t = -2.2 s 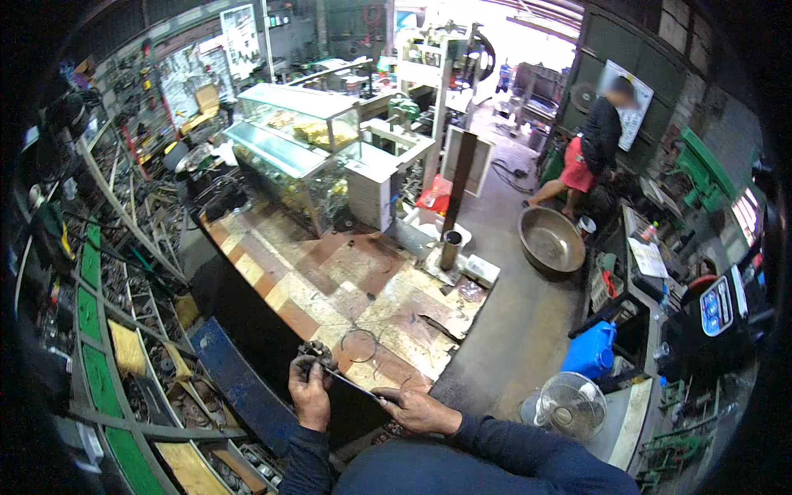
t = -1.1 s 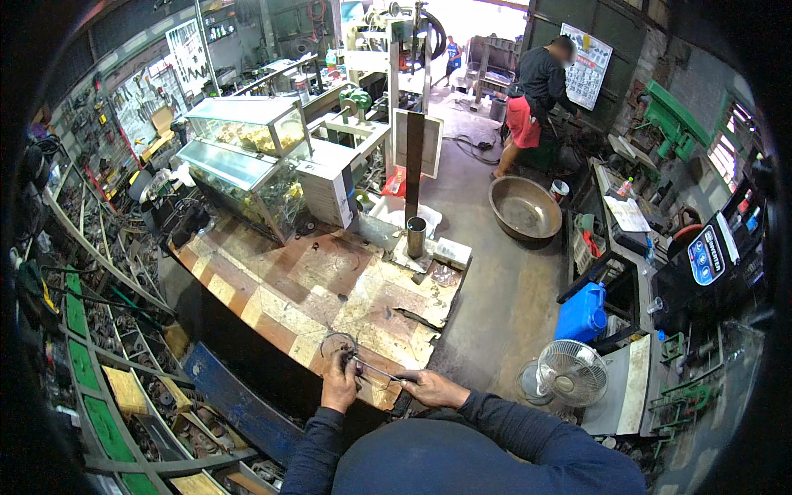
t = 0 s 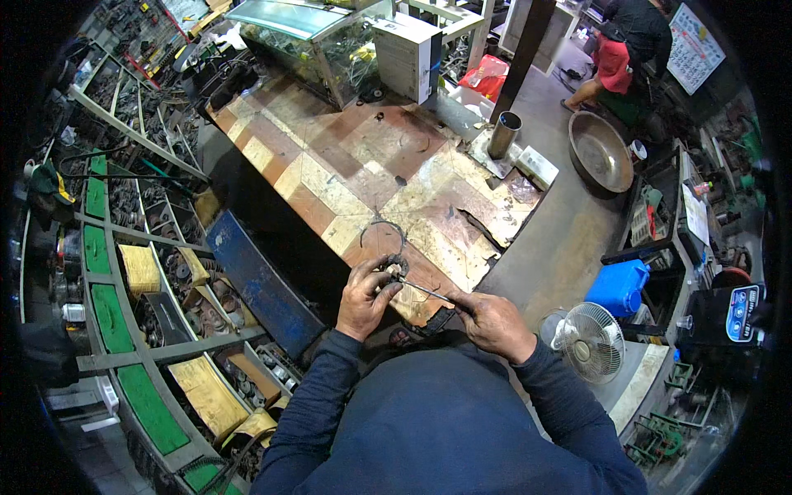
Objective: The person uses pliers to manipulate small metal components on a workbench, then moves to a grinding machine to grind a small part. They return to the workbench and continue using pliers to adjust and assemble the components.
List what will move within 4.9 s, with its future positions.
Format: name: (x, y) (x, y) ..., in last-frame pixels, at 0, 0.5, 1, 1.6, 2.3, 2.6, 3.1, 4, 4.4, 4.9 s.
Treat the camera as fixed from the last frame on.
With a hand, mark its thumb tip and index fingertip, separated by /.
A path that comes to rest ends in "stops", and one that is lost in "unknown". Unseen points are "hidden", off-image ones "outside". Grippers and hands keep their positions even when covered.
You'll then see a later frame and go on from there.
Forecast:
black-handled screwdriver: (438, 296) (440, 296) (433, 322) (437, 300) (433, 308) (441, 334) (442, 337) (428, 332) (422, 324) (424, 316)
round metal brush holder plate: (391, 269) (393, 267) (389, 276) (377, 290) (384, 304) (400, 337) (397, 335) (379, 330) (376, 318) (378, 323)
left hand: (399, 287)/(390, 276) (400, 286)/(394, 274) (391, 293)/(386, 285) (369, 289)/(383, 280) (377, 304)/(393, 299) (387, 328)/(407, 329) (385, 322)/(407, 327) (361, 315)/(386, 325) (357, 305)/(378, 314) (361, 308)/(370, 314)
right hand: (461, 313)/(452, 297) (462, 311)/(452, 296) (441, 331)/(427, 327) (464, 315)/(448, 297) (459, 317)/(441, 302) (459, 343)/(442, 328) (467, 350)/(451, 332) (467, 352)/(438, 326) (459, 348)/(437, 320) (461, 332)/(441, 312)

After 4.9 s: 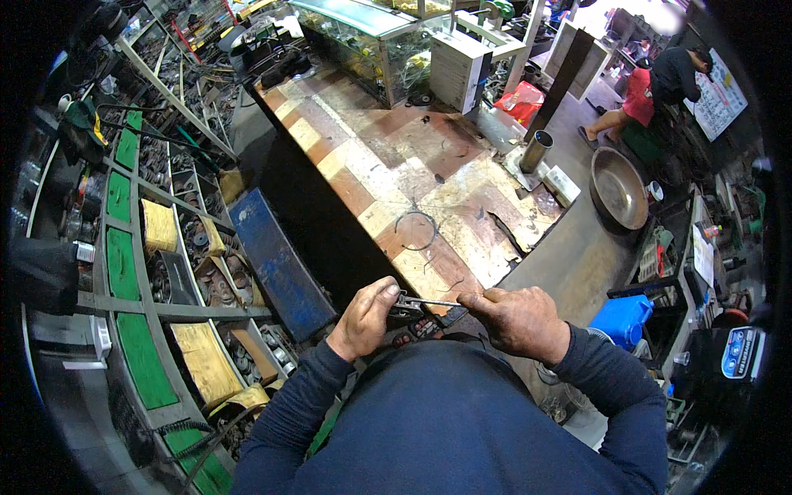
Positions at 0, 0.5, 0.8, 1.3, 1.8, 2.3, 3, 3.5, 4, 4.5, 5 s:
black-handled screwdriver: (449, 303) (456, 294) (468, 293) (467, 299) (470, 300) (460, 304) (453, 300) (459, 303) (457, 304) (456, 308) (457, 313)
round metal brush holder plate: (405, 304) (402, 290) (407, 270) (422, 260) (431, 263) (431, 270) (424, 268) (426, 277) stops
left hand: (392, 286)/(397, 296) (391, 289)/(405, 291) (409, 292)/(403, 280) (425, 283)/(422, 272) (435, 281)/(435, 269) (433, 289)/(434, 274) (427, 286)/(430, 272) (424, 292)/(430, 280) stops
right hand: (482, 322)/(466, 301) (489, 309)/(471, 289) (504, 318)/(489, 295) (485, 317)/(481, 305) (485, 315)/(481, 305) (473, 320)/(471, 313) (463, 314)/(461, 305) (470, 314)/(465, 306) (467, 316)/(467, 313) (461, 320)/(454, 318) (465, 321)/(459, 318)

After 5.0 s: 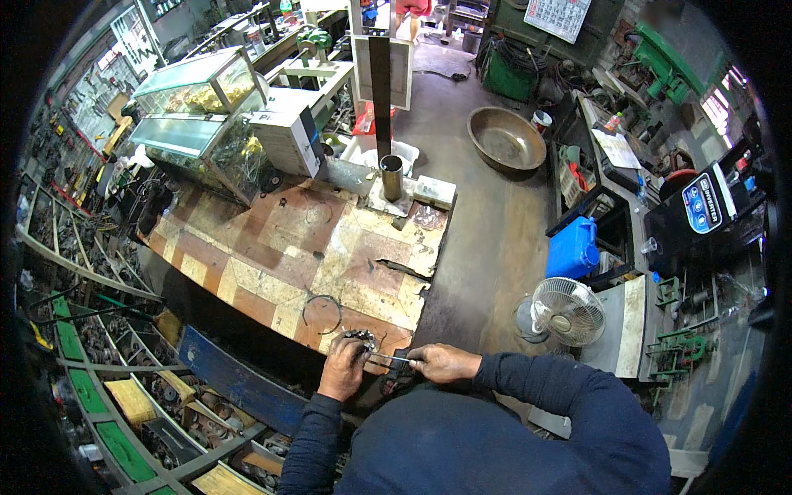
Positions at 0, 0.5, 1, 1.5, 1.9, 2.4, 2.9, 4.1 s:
black-handled screwdriver: (401, 359) (401, 330) (400, 328) (397, 328) (389, 330) (400, 333) (403, 335) (415, 336)
round metal brush holder plate: (359, 343) (352, 331) (364, 334) (366, 333) (367, 331) (377, 331) (368, 331) (378, 332)
left hand: (365, 356)/(362, 344) (358, 337)/(357, 331) (373, 345)/(368, 335) (381, 347)/(373, 334) (385, 342)/(369, 332) (383, 339)/(378, 328) (371, 337)/(369, 327) (393, 346)/(380, 336)
right hand: (410, 363)/(407, 361) (415, 336)/(411, 330) (428, 325)/(424, 321) (421, 328)/(422, 323) (418, 329)/(417, 323) (425, 337)/(422, 328) (422, 342)/(422, 334) (444, 341)/(441, 334)

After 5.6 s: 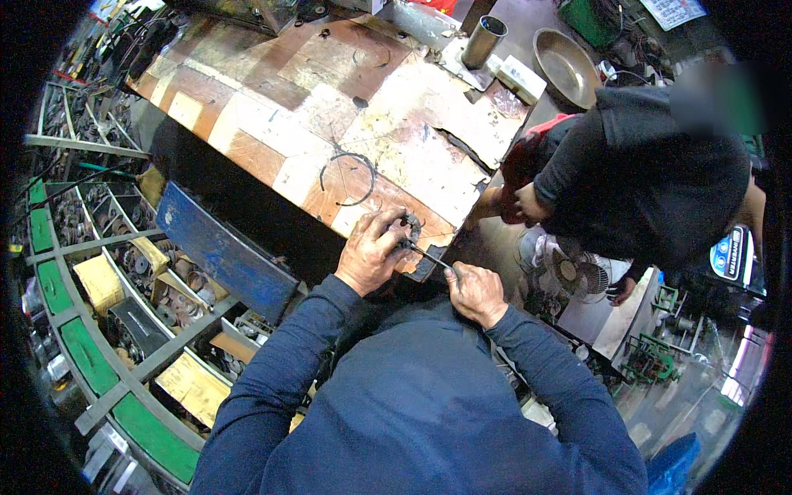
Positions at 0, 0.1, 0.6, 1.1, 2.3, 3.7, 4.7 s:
black-handled screwdriver: (439, 262) (438, 265) (433, 261) (434, 252) (429, 247) (390, 209) (283, 294)
round metal brush holder plate: (405, 229) (405, 231) (401, 223) (399, 223) (397, 216) (325, 356) (340, 366)
left hand: (404, 253)/(406, 232) (404, 254)/(405, 233) (401, 247)/(401, 228) (397, 243)/(396, 228) (396, 238)/(395, 219) (326, 349)/(329, 353) (339, 364)/(339, 356)
right hand: (447, 273)/(459, 279) (446, 275)/(456, 282) (438, 272)/(446, 279) (440, 259)/(452, 263) (432, 253)/(440, 264) (395, 228)/(389, 196) (297, 300)/(290, 284)

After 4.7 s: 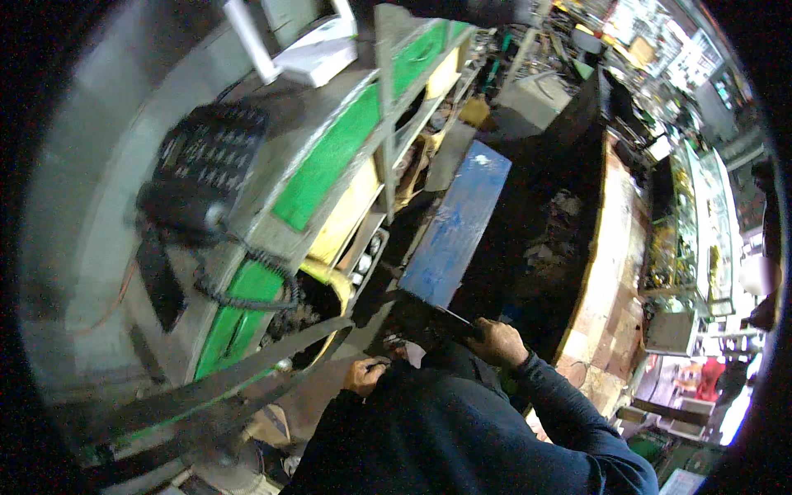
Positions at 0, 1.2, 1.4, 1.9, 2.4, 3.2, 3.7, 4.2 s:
black-handled screwdriver: (469, 324) (601, 218) (603, 141) (576, 97) (597, 65) (621, 75) (620, 84) (656, 112)
round metal brush holder plate: (376, 366) (523, 171) (513, 135) (523, 93) (534, 70) hidden hidden hidden
left hand: (382, 367)/(385, 363) (523, 169)/(522, 175) (515, 131)/(515, 135) (526, 95)/(526, 96) (537, 66)/(537, 69) (567, 74)/(565, 74) (569, 70)/(565, 69) (603, 93)/(602, 92)
right hand: (471, 341)/(479, 331) (598, 222)/(597, 227) (605, 145)/(604, 150) (577, 96)/(576, 103) (597, 64)/(597, 70) (619, 69)/(619, 78) (618, 78)/(618, 86) (655, 110)/(656, 115)

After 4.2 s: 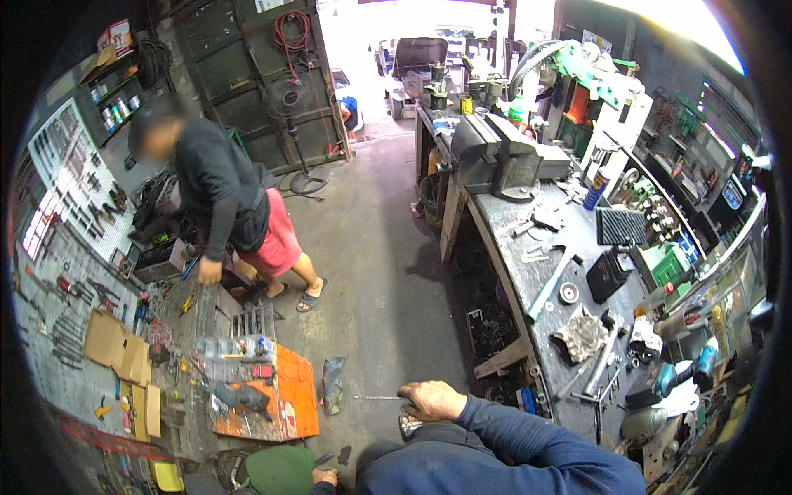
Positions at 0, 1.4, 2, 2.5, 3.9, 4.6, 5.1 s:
black-handled screwdriver: (390, 397) (457, 151) hidden hidden hidden hidden hidden
round metal brush holder plate: hidden (394, 148) (442, 135) (447, 140) (404, 116) (409, 91) (434, 79)
left hand: (337, 469)/(329, 468) (396, 151)/(396, 149) (440, 135)/(444, 137) (445, 141)/(447, 140) (406, 117)/(401, 120) (413, 89)/(414, 91) (433, 79)/(433, 82)
right hand: (406, 409)/(407, 397) (451, 155)/(458, 153) (449, 138)/(453, 135) (447, 137)/(450, 135) (405, 115)/(408, 114) (422, 87)/(422, 90) (433, 76)/(435, 78)

